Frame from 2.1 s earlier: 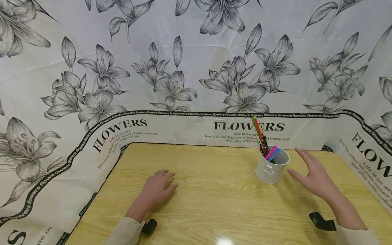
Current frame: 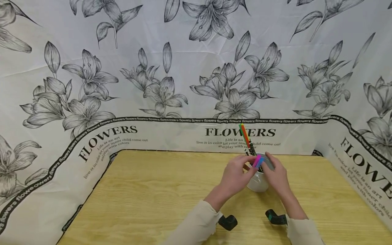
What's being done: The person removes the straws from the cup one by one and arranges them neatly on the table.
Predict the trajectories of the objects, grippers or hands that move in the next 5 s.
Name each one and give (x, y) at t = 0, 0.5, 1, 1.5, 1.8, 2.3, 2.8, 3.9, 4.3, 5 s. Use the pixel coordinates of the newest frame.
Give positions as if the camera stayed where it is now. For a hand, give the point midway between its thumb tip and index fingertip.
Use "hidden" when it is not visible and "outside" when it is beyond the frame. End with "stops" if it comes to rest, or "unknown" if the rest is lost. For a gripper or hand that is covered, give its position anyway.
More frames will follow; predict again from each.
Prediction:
pink straw: (255, 163) (252, 162) (224, 136) (197, 148) (206, 166) (218, 177) (220, 181) (227, 187) stops
left hand: (263, 162) (258, 156) (224, 127) (203, 131) (213, 146) (225, 159) (228, 163) (234, 170) stops

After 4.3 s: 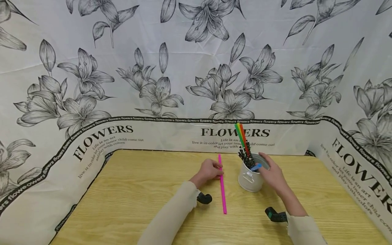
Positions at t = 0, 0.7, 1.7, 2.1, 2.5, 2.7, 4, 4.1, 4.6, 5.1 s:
blue straw: (255, 168) (255, 168) (255, 168) (255, 168) (255, 168) (255, 168) (249, 161) (248, 158) (224, 133) (206, 140)
left hand: (229, 171) (228, 170) (229, 169) (229, 167) (244, 167) (251, 168) (257, 154) (253, 150) (225, 125) (208, 130)

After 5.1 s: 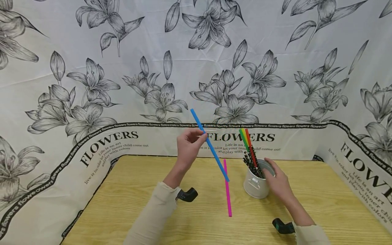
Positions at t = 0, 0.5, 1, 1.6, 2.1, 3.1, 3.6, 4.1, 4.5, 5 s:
blue straw: (210, 145) (209, 169) (213, 183) (216, 188) stops
left hand: (211, 135) (215, 152) (221, 167) (224, 173) (226, 176) stops

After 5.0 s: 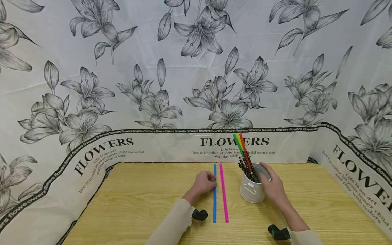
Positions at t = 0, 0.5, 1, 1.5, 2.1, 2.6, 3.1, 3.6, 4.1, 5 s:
green straw: (243, 157) (243, 157) (243, 157) (243, 157) (243, 158) (229, 136) (197, 123) (197, 156) (199, 175) (204, 194)
left hand: (223, 181) (223, 181) (224, 174) (241, 152) (247, 148) (230, 121) (201, 107) (204, 137) (208, 156) (213, 175)

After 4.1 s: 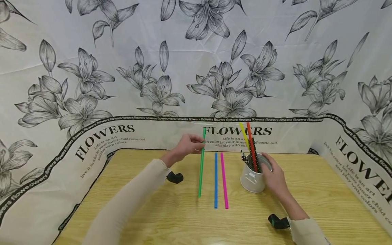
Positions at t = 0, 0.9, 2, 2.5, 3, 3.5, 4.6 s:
green straw: (202, 162) (205, 181) (207, 183) stops
left hand: (211, 143) (214, 163) (217, 168) (217, 167) (217, 167) (217, 166) (236, 146)

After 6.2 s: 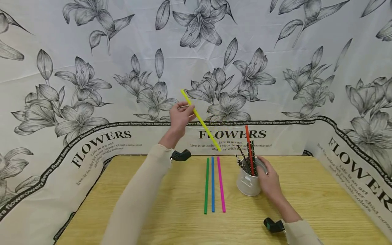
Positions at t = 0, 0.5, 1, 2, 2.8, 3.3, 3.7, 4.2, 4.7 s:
yellow straw: (202, 120) (189, 146) (191, 168) (196, 186) (199, 186) stops
left hand: (198, 105) (193, 127) (199, 148) (205, 167) (208, 169) stops

